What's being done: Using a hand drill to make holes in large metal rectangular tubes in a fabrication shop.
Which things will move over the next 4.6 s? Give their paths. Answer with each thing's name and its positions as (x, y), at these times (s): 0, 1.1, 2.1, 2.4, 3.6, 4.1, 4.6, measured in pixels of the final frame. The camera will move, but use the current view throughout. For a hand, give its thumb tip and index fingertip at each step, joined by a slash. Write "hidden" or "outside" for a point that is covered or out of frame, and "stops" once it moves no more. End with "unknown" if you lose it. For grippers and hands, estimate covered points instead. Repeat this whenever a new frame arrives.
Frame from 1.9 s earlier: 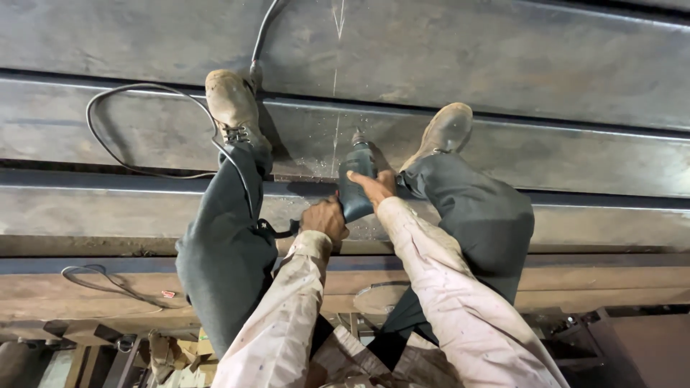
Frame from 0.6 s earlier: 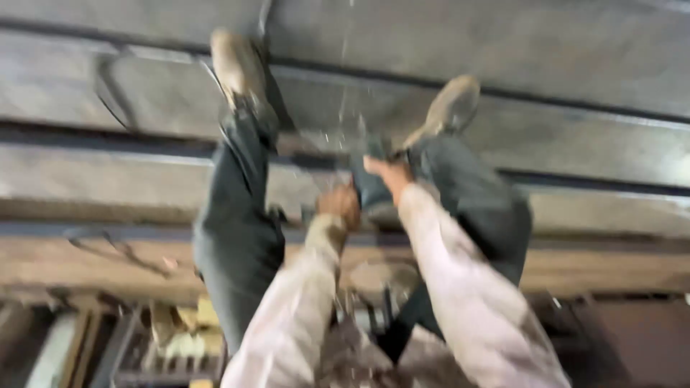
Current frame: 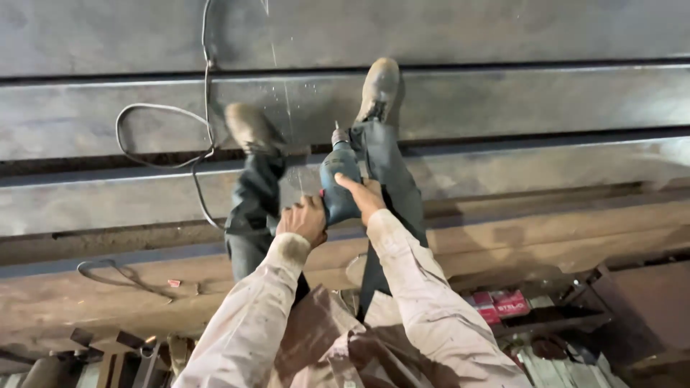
left hand: (322, 236)/(313, 208) (312, 226)/(306, 209) (323, 234)/(313, 214) (329, 237)/(315, 211) (334, 234)/(320, 215) stops
right hand: (338, 181)/(340, 182) (324, 176)/(332, 168) (323, 181)/(326, 180) (326, 183)/(338, 182) (331, 182)/(344, 182) (330, 182)/(347, 180) (330, 179)/(351, 176)

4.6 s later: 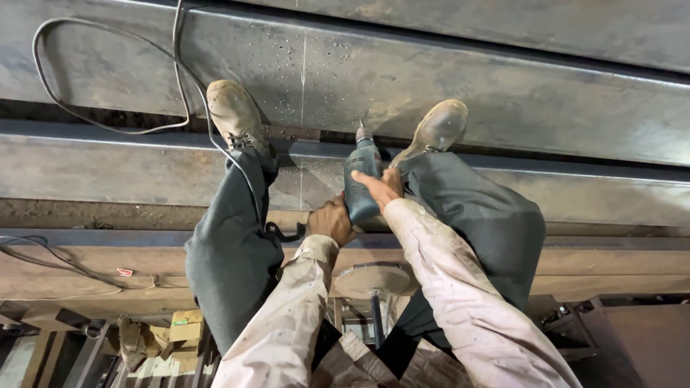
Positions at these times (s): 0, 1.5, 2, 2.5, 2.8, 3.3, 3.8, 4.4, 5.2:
blue corded hand drill: (363, 178) (363, 167) (365, 184) (367, 176) (371, 177) (366, 177) (367, 175) (365, 164) (363, 154)
left hand: (348, 230)/(336, 208) (349, 218)/(338, 197) (343, 228)/(334, 207) (345, 227)/(336, 200) (345, 229)/(336, 203) (341, 225)/(336, 202) (348, 226)/(339, 198) (340, 218)/(332, 188) (340, 202)/(334, 183)
right hand: (354, 174)/(374, 174) (354, 170)/(375, 166) (361, 179)/(364, 178) (366, 175)/(362, 175) (366, 171)/(364, 171) (366, 170)/(367, 170) (370, 172)/(368, 178) (359, 164)/(359, 168) (359, 152)/(362, 155)

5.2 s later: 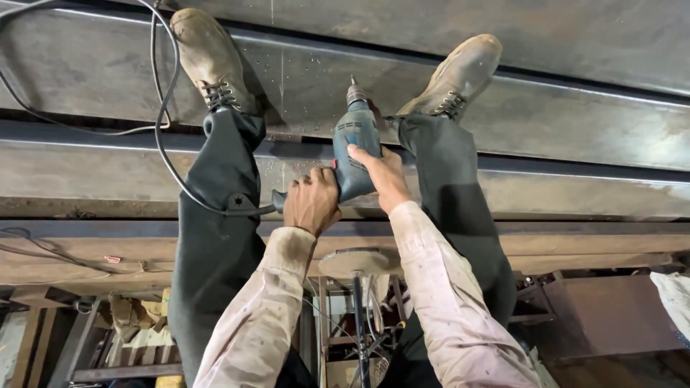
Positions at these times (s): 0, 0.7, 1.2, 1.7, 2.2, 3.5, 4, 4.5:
left hand: (329, 202)/(323, 181) (340, 204)/(330, 180) (345, 206)/(333, 183) (343, 201)/(334, 182) (343, 201)/(335, 183) (341, 192)/(334, 179) (343, 199)/(335, 180) (341, 194)/(336, 179)
right hand: (352, 148)/(354, 150) (357, 148)/(359, 147) (354, 150)/(359, 148) (354, 148)/(362, 148) (357, 149)/(365, 152) (356, 146)/(364, 149) (356, 144)/(370, 148) (355, 143)/(377, 146)

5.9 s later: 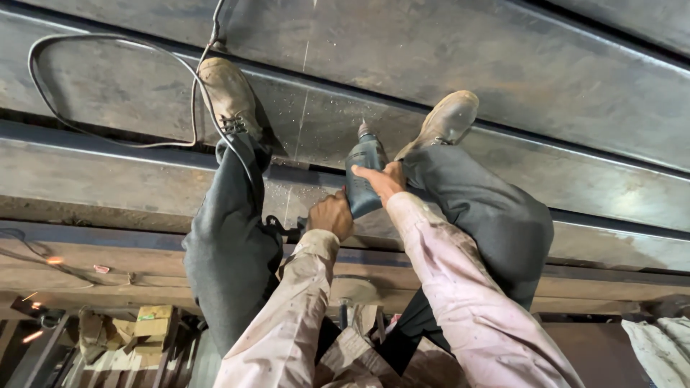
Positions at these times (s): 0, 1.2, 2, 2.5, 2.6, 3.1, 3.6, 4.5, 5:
blue corded hand drill: (365, 174) (367, 174) (362, 201) (354, 187) (350, 191) (352, 186) (341, 191) (333, 192) (326, 190)
left hand: (344, 217)/(339, 202) (347, 214)/(341, 201) (355, 220)/(342, 202) (340, 236)/(328, 214) (333, 241)/(323, 216) (323, 238)/(318, 211) (320, 239)/(315, 211) (307, 241)/(303, 216) (299, 238)/(295, 214)
right hand: (355, 169)/(376, 172) (355, 167)/(373, 170) (358, 169)/(381, 170) (351, 185)/(358, 189) (347, 186)/(349, 188) (350, 186)/(350, 184) (344, 186)/(341, 188) (335, 188)/(330, 192) (326, 187)/(324, 189)

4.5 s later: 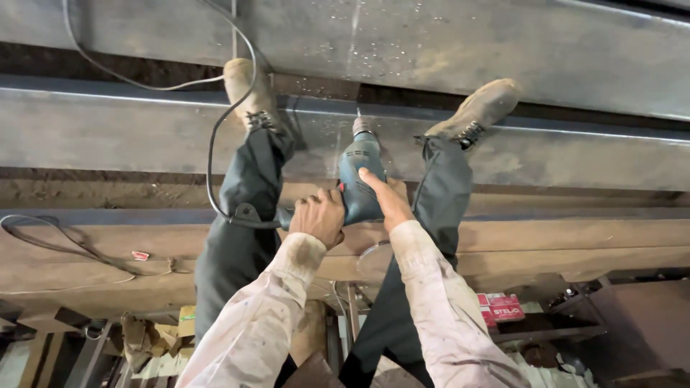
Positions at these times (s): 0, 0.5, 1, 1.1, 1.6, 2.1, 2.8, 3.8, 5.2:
blue corded hand drill: (361, 176) (354, 174) (359, 174) (357, 169) (356, 158) (358, 158) (357, 155) (361, 160) hidden
left hand: (335, 230)/(330, 204) (326, 226)/(321, 202) (335, 228)/(326, 196) (334, 228)/(326, 194) (334, 215)/(326, 183) (334, 210)/(327, 185) (335, 208)/(327, 184) (339, 202)/(331, 189) (360, 128)/(353, 103)
right hand: (363, 172)/(358, 176) (353, 171)/(352, 173) (359, 167)/(357, 168) (358, 165)/(355, 167) (355, 153)/(355, 154) (356, 153)/(355, 154) (357, 150)/(355, 151) (354, 151)/(357, 151) (380, 60)/(371, 73)

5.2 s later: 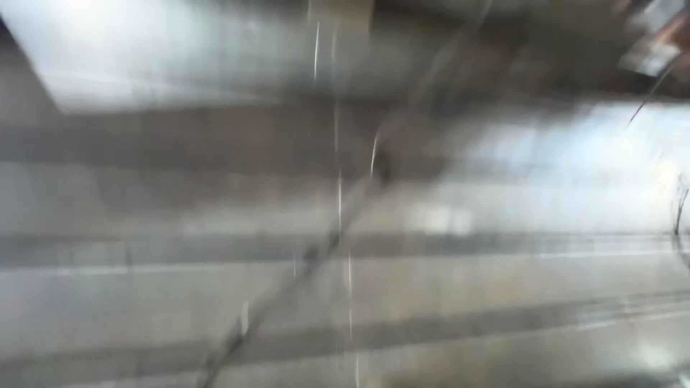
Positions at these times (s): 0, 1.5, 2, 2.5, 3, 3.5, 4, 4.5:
left hand: (320, 233)/(315, 214) (298, 330)/(292, 298) (300, 330)/(293, 301) (299, 328)/(292, 307) (302, 329)/(293, 306) (304, 329)/(294, 307) (305, 326)/(295, 304) (306, 325)/(298, 301)
right hand: (334, 184)/(328, 192) (305, 275)/(307, 280) (309, 276)/(309, 280) (310, 276)/(314, 280) (310, 275)/(308, 282) (310, 274)/(315, 279) (310, 272)/(312, 275) (312, 271)/(320, 271)

